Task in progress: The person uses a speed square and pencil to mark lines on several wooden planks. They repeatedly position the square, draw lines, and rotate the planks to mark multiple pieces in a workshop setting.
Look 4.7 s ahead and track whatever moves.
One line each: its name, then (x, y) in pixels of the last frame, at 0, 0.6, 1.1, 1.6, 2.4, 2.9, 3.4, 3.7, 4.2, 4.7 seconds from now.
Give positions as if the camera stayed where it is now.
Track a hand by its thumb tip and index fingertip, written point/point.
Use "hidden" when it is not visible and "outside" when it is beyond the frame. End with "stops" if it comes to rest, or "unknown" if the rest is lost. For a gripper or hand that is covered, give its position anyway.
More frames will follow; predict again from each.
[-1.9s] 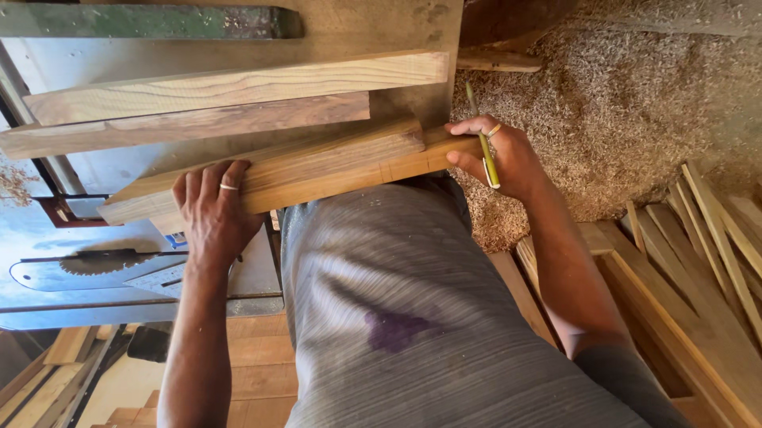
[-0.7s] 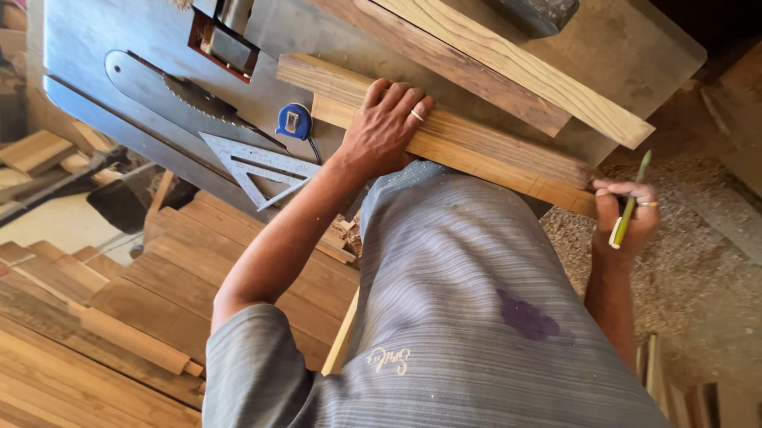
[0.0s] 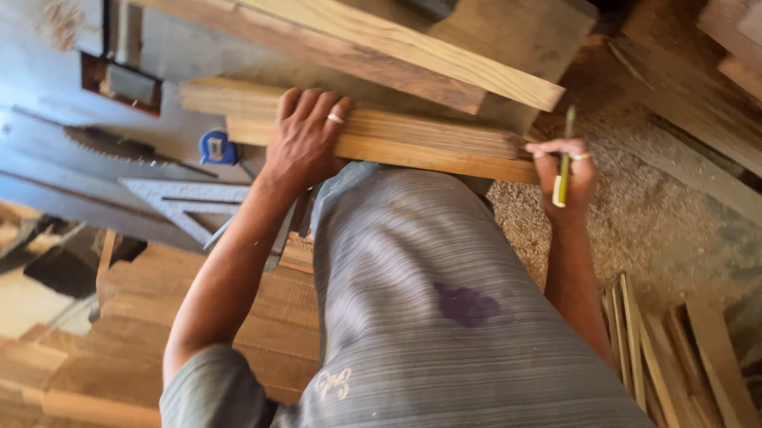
yellow-green pen with white end: (564, 164) (581, 150) (544, 146) (561, 181) (595, 210) (613, 209) (646, 223) (678, 214) (678, 176) (654, 174)
dark reddish-brown plank: (321, 50) (321, 50) (329, 69) (317, 77) (299, 102) (356, 109) (367, 110) (384, 113) (382, 93) (387, 109)
left hand: (328, 141)/(348, 99) (350, 159)/(327, 107) (152, 11)/(133, 2) (113, 34)/(93, 22) (60, 142)/(54, 98) (102, 152)/(80, 132) (125, 107)/(129, 69) (127, 102)/(132, 65) (163, 43)/(185, 92) (215, 63)/(222, 73)
right hand: (541, 151)/(545, 151) (583, 143)/(560, 137) (529, 131)/(497, 131) (552, 156)/(536, 183) (597, 193)/(575, 206) (633, 184)/(614, 199) (671, 190)/(650, 210) (718, 178)/(681, 185) (709, 138)/(686, 150) (658, 146)/(635, 162)

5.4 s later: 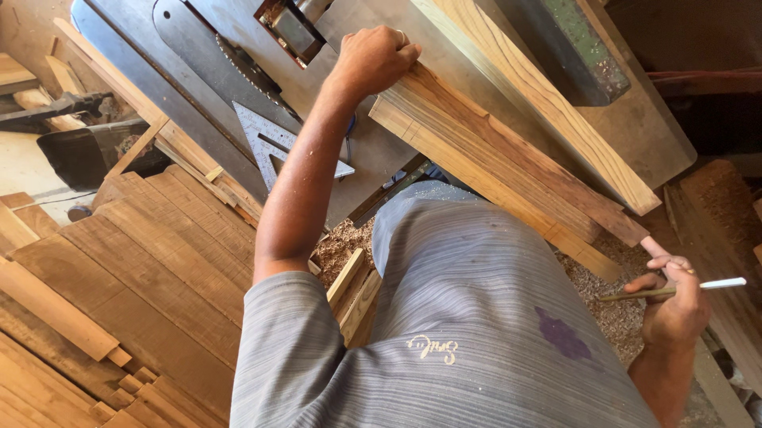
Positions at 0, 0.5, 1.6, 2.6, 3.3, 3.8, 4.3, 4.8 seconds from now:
yellow-green pen with white end: (671, 290) (667, 281) (653, 255) (554, 172) (542, 190) (648, 205) (687, 233) (701, 298)
dark reddish-brown plank: (522, 150) (520, 150) (506, 149) (508, 139) (510, 141) (516, 157) stops
pale plank with wavy grain: (542, 93) (542, 93) (542, 93) (542, 93) (542, 93) (542, 93) (539, 92) (528, 108)
left hand: (413, 47)/(402, 58) (424, 53)/(409, 43) (463, 172)/(528, 126) (480, 118)/(489, 88) (484, 114)/(490, 86) (473, 103)/(482, 74) outside outside
right hand: (677, 270)/(654, 270) (678, 262)/(655, 255) (629, 221)/(628, 222) (534, 147)/(529, 149) (519, 168)/(516, 164) (636, 168)/(623, 162) (655, 196)/(660, 205) (683, 246)/(693, 248)

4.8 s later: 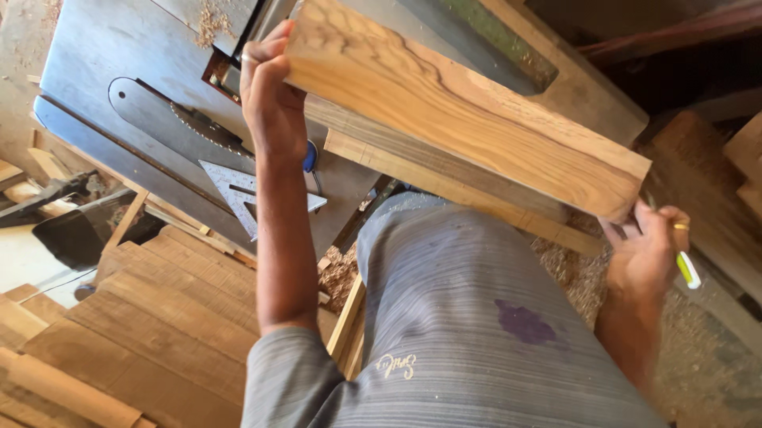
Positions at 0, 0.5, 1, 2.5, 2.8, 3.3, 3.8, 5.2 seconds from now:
yellow-green pen with white end: (681, 257) (676, 283) (696, 276) (722, 283) outside (636, 234) (534, 214) outside
pale plank with wavy grain: (458, 117) (459, 133) (473, 141) (500, 143) (509, 141) (513, 71) (517, 7) (671, 181)
left hand: (278, 59)/(283, 42) (236, 70)/(253, 49) (226, 78)/(254, 58) (230, 52)/(298, 56) (265, 38)/(312, 28) (477, 149)/outside outside (465, 173)/(472, 119)
right hand: (651, 210)/(662, 210) (659, 230)/(676, 229) (701, 228)/(696, 224) (757, 249)/(715, 223) (726, 216)/(715, 204) (610, 192)/(570, 177) (500, 212)/(491, 185) outside

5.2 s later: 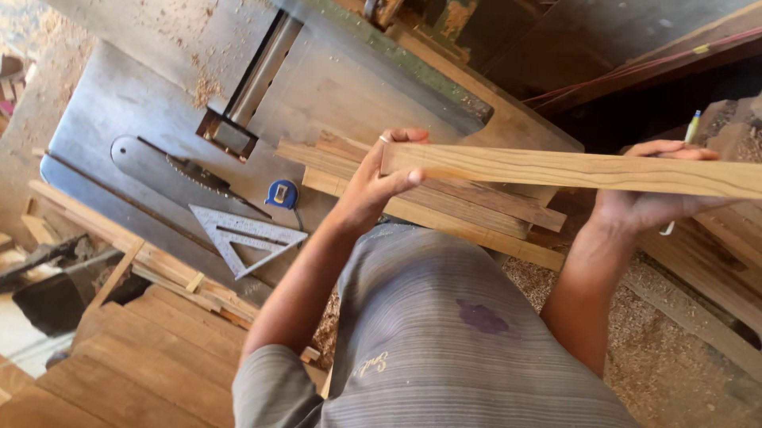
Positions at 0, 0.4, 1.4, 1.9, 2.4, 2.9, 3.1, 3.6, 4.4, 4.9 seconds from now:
yellow-green pen with white end: (687, 145) (673, 216) (624, 177) (516, 78) (590, 168) (572, 168) (587, 169) (678, 242) (607, 233) (391, 132)
pale plank with wavy grain: (583, 170) (514, 150) (471, 118) (444, 106) (465, 102) (435, 92) (427, 95) (475, 168) (440, 178) (440, 178)
left hand: (415, 176)/(421, 137) (394, 207)/(344, 106) (397, 143)/(388, 62) (320, 92)/(356, 7) (354, 97)/outside (352, 48)/outside (331, 63)/(306, 17) (340, 145)/(326, 110) (292, 139)/(299, 144) (303, 170)/(312, 172)
right hand: (747, 195)/(722, 161) (693, 199)/(653, 182) (585, 151)/(573, 143) (453, 88)/(437, 87) (552, 156)/(539, 153) (557, 154)/(554, 153) (567, 156)/(567, 154) (650, 216)/(656, 214) (598, 204)/(568, 192) (361, 125)/(360, 126)

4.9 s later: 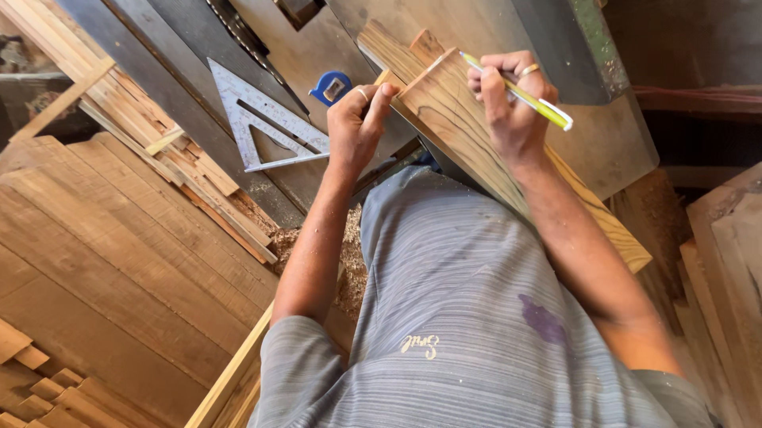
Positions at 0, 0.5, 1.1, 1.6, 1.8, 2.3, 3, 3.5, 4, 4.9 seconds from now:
yellow-green pen with white end: (519, 93) (506, 94) (456, 141) (435, 158) (430, 159) (650, 198) (675, 288) (700, 250) (675, 224) (667, 219)
pale plank with wavy grain: (518, 160) (518, 160) (518, 160) (518, 160) (518, 160) (518, 160) (538, 174) (556, 137) (535, 131) (532, 129)
left hand: (388, 87)/(391, 92) (388, 81)/(397, 92) (383, 79)/(393, 94) (382, 80)/(391, 91) (381, 80)/(390, 91) (405, 112)/(400, 93) (415, 96)/(422, 71) (452, 14)/outside (444, 17)/(432, 15) (435, 10)/(433, 6)
right hand: (490, 68)/(484, 67) (481, 66)/(478, 65) (426, 120)/(426, 117) (411, 131)/(412, 124) (408, 134)/(409, 127) (648, 161)/(644, 143) (660, 257)/(679, 256) (689, 222)/(702, 217) (652, 199)/(664, 194) (646, 196)/(654, 188)

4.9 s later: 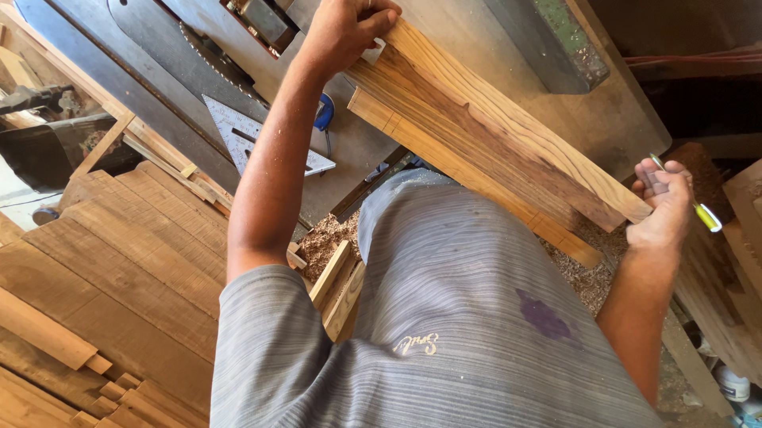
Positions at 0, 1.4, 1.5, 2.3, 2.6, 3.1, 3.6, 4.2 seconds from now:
yellow-green pen with white end: (691, 200) (481, 44) (483, 40) (479, 45) (463, 41) (464, 50) (460, 50) (444, 23)
pale plank with wavy grain: (518, 119) (551, 113) stops
metal speed square: (238, 133) (238, 133) (238, 133) (238, 133) (238, 133) (275, 151) (325, 120) (402, 81)
left hand: (393, 16)/(393, 12) (436, 59)/(439, 31) (437, 57)/(440, 30) (428, 55)/(425, 26) (285, 115)/(257, 105) (268, 175)/(243, 179) (284, 140)/(289, 126) (356, 109)/(351, 111)
right hand: (663, 176)/(672, 167) (457, 22)/(458, 10) (458, 16)/(458, 5) (455, 12)/(453, 9) (435, 11)/(435, 19) (431, 27)/(432, 28) (428, 32)/(431, 25) (409, 14)/(419, 1)

